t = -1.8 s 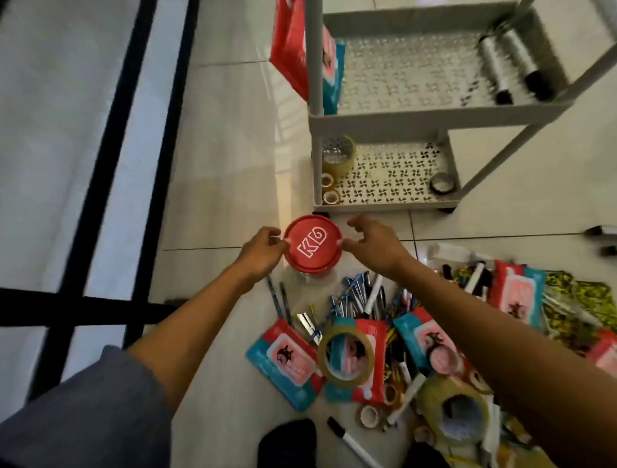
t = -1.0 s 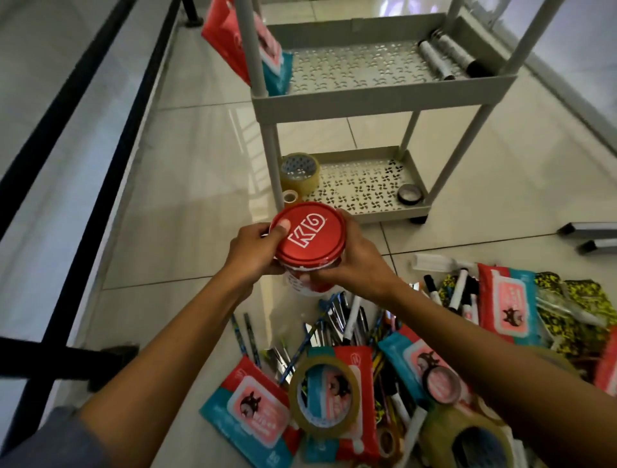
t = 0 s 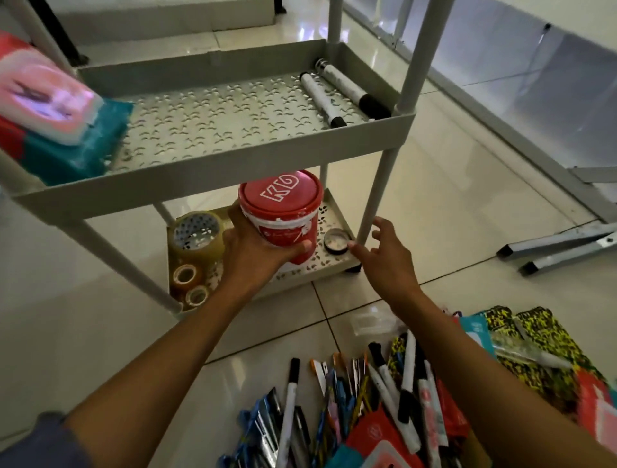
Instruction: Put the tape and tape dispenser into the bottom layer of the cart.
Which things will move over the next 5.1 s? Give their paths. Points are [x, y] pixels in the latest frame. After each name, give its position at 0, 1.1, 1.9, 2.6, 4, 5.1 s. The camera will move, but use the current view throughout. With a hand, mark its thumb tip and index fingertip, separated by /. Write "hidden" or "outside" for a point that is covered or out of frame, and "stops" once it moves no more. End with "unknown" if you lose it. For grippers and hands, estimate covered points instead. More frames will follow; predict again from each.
small bucket with red lid: [281, 212] [309, 197] [315, 206] stops
large clear packing tape roll: outside outside outside outside [296, 257] [311, 174]
large clear packing tape roll: outside outside outside outside [385, 346] [351, 296]
left hand: [315, 244]/[249, 194] [322, 225]/[278, 195] [278, 441]/[281, 427] outside [268, 246]/[260, 246] [329, 199]/[282, 156]
right hand: [348, 240]/[367, 219] [348, 252]/[358, 236] outside/[294, 462] outside [361, 382]/[405, 282] [333, 326]/[367, 246]

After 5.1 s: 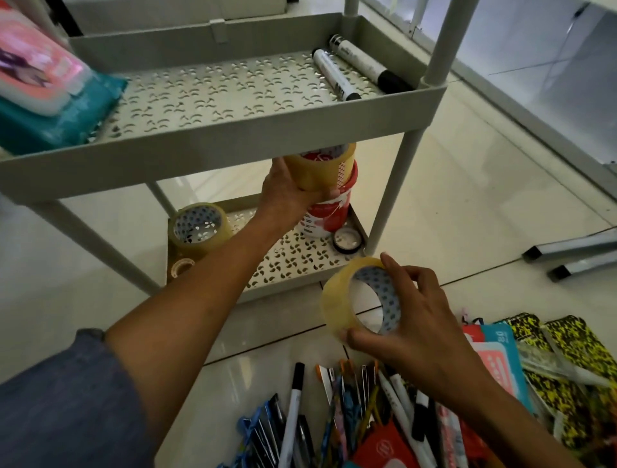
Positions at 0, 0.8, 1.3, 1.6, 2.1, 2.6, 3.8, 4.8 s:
large clear packing tape roll: [362, 300] [233, 230] [189, 214] stops
large clear packing tape roll: outside outside outside outside outside outside outside [290, 367]
left hand: [340, 191]/[290, 144] [185, 289]/[147, 282] [186, 287]/[188, 282] [185, 289]/[186, 283] [185, 287]/[184, 280] [256, 353]/[264, 341] outside [256, 367]/[245, 349]
right hand: [342, 334]/[381, 244] [205, 257]/[237, 185] [174, 251]/[209, 180] [178, 251]/[217, 198] [192, 248]/[238, 197] [317, 332]/[310, 328] outside [449, 466]/[441, 410]

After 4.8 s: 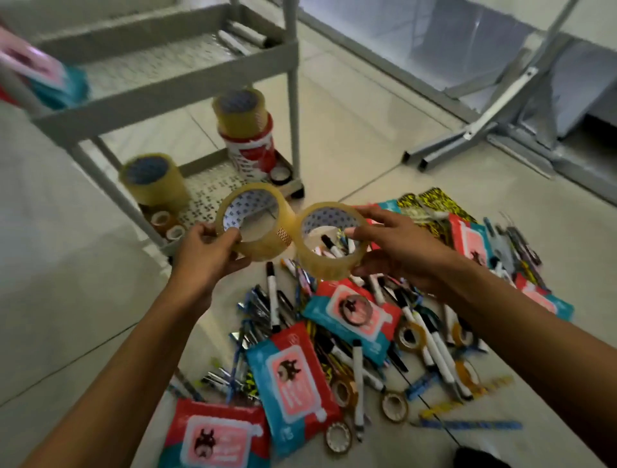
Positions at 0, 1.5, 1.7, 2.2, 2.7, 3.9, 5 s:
large clear packing tape roll: [255, 221] [189, 231] [194, 227] [209, 193] [203, 165] [201, 160] [201, 160]
large clear packing tape roll: [330, 239] [206, 180] stops
left hand: [234, 232]/[224, 231] [173, 239]/[163, 239] [178, 231]/[168, 233] [165, 202]/[159, 221] [156, 225]/[156, 233] [161, 225]/[156, 231] [358, 401]/[346, 361]
right hand: [343, 232]/[337, 212] [224, 187]/[222, 181] [219, 186]/[214, 177] [207, 216]/[216, 181] [192, 187]/[209, 151] [207, 194]/[220, 162] [392, 416]/[382, 369]

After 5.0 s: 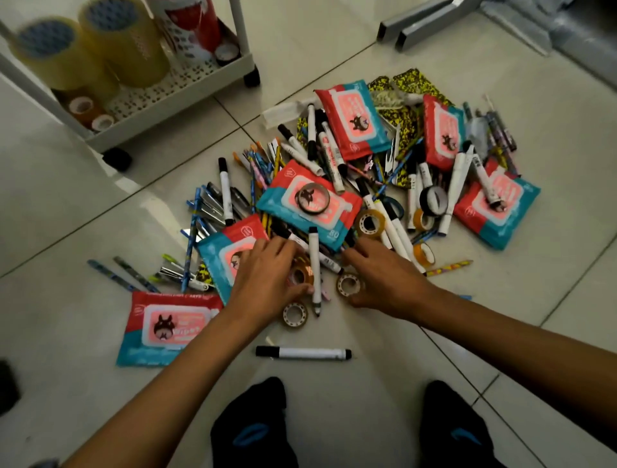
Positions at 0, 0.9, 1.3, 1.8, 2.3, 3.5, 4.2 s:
small amber tape roll: [370, 223] [372, 220] [373, 225] [376, 223] [365, 216] [236, 274] [180, 194]
small amber tape roll: [423, 255] [411, 249] [435, 249] [428, 243] [421, 219] hidden [251, 235]
left hand: [315, 283]/[304, 249] [382, 231]/[376, 199] [376, 238]/[376, 202] [381, 239]/[380, 200] [373, 231]/[368, 192] [251, 286]/[232, 252] [191, 192]/[164, 161]
right hand: [348, 295]/[341, 256] [400, 258]/[408, 235] [427, 251]/[433, 232] [413, 247]/[423, 225] [414, 229]/[424, 200] [287, 320]/[278, 297] [233, 244]/[229, 210]

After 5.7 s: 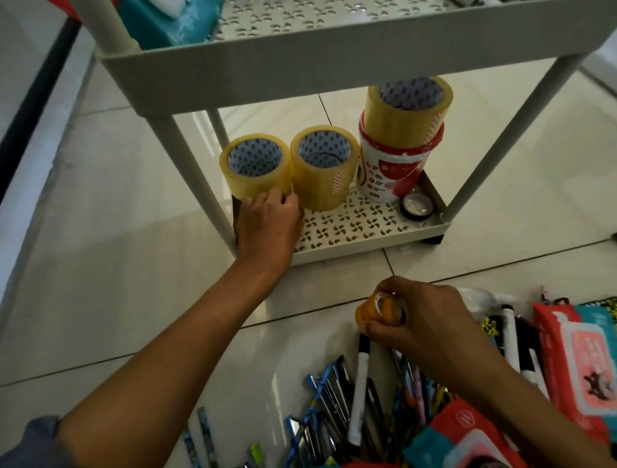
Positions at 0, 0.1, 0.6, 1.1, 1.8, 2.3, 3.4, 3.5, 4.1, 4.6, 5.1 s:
small amber tape roll: hidden [296, 214] [282, 215] stops
small amber tape roll: [380, 312] [376, 301] [298, 223] [293, 225] [333, 209] [323, 228] [305, 210] [304, 211] [307, 220] [290, 243] [289, 242]
left hand: [301, 216]/[294, 209] [309, 217]/[302, 212] [261, 241]/[244, 233] [253, 244]/[244, 233] [253, 246]/[241, 232] stops
right hand: [356, 321]/[365, 284] [349, 309]/[357, 270] [283, 233]/[294, 215] [285, 235]/[299, 220] [315, 225]/[325, 201] [308, 246]/[313, 216] [286, 222]/[294, 196] [285, 223]/[293, 198] [278, 231]/[301, 211] [285, 242]/[295, 231] [320, 228]/[317, 217]

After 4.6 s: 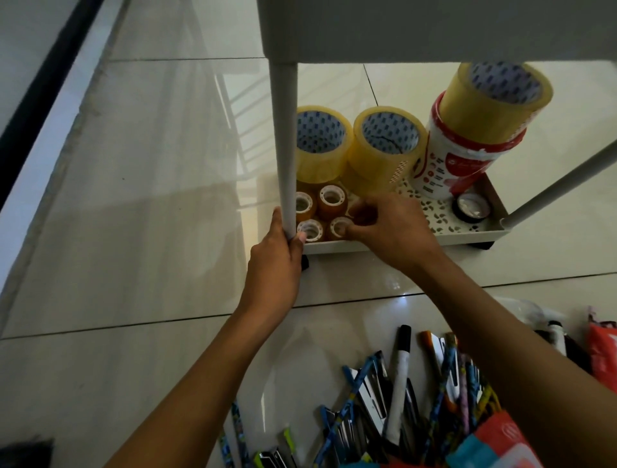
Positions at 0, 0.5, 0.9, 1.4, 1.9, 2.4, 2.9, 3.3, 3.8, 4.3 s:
small amber tape roll: [365, 225] [364, 224] [375, 210] [314, 227] [309, 226] stops
left hand: [304, 227]/[288, 213] [303, 226]/[285, 210] [303, 228]/[286, 212] [302, 230]/[287, 212] [300, 231]/[286, 213] [296, 244]/[284, 217] outside outside/[567, 467] outside outside
right hand: [337, 226]/[347, 216] [372, 217]/[368, 204] [373, 200]/[378, 194] [319, 215]/[322, 207] [304, 233]/[308, 210] [368, 256]/[364, 247] outside outside outside outside

